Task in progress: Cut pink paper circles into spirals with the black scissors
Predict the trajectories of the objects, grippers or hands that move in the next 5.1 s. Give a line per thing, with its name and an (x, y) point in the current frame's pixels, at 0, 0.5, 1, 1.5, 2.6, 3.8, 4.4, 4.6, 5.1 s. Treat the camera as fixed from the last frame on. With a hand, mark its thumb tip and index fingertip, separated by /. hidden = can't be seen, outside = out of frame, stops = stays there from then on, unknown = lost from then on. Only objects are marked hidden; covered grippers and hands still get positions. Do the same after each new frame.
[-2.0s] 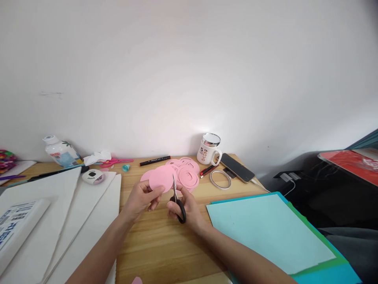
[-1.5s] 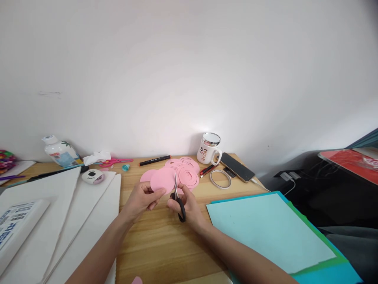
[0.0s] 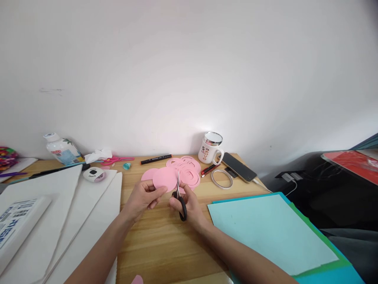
black-handled scissors: (180, 199) (180, 198) (177, 203) (178, 203) (177, 202) (178, 201) (175, 205) stops
right hand: (170, 199)/(174, 187) (170, 198)/(174, 187) (165, 207)/(171, 192) (164, 209)/(172, 192) (166, 206)/(171, 192) (166, 204)/(171, 192) (163, 211)/(170, 195) (163, 212)/(171, 194) (165, 208)/(171, 194)

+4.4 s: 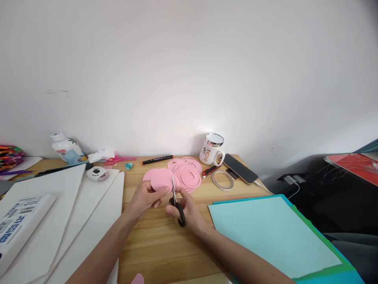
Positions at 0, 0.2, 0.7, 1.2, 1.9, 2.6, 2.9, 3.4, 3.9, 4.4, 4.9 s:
right hand: (164, 210)/(172, 195) (165, 211)/(172, 194) (166, 207)/(172, 194) (167, 206)/(172, 193) (168, 205)/(173, 190) (169, 205)/(174, 190) (170, 201)/(174, 190) (169, 201)/(173, 189) (167, 205)/(173, 191) (169, 200)/(174, 189) (169, 201)/(174, 188)

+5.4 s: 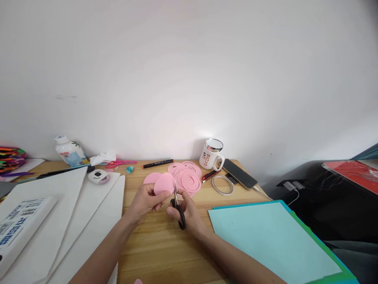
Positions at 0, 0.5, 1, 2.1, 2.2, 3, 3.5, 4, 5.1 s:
left hand: (171, 192)/(163, 200) (170, 190)/(164, 197) (168, 187)/(164, 193) (169, 189)/(166, 195) (169, 189)/(165, 195) (172, 190)/(167, 203) (173, 193)/(167, 208) (173, 192)/(167, 204) (172, 192)/(164, 204)

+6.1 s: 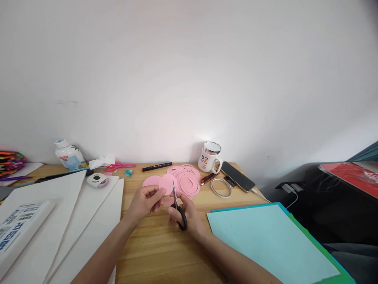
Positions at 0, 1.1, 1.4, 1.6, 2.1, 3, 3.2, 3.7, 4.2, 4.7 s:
left hand: (167, 189)/(161, 203) (170, 193)/(162, 207) (168, 191)/(162, 204) (166, 189)/(160, 204) (171, 195)/(165, 210) (166, 189)/(161, 204) (166, 188)/(160, 203) (171, 193)/(168, 206) (169, 191)/(166, 204) (166, 188)/(160, 204)
right hand: (167, 209)/(169, 198) (167, 211)/(171, 197) (167, 208)/(170, 196) (167, 210)/(170, 196) (165, 213)/(170, 198) (166, 212)/(170, 197) (166, 212)/(170, 198) (164, 217)/(169, 200) stops

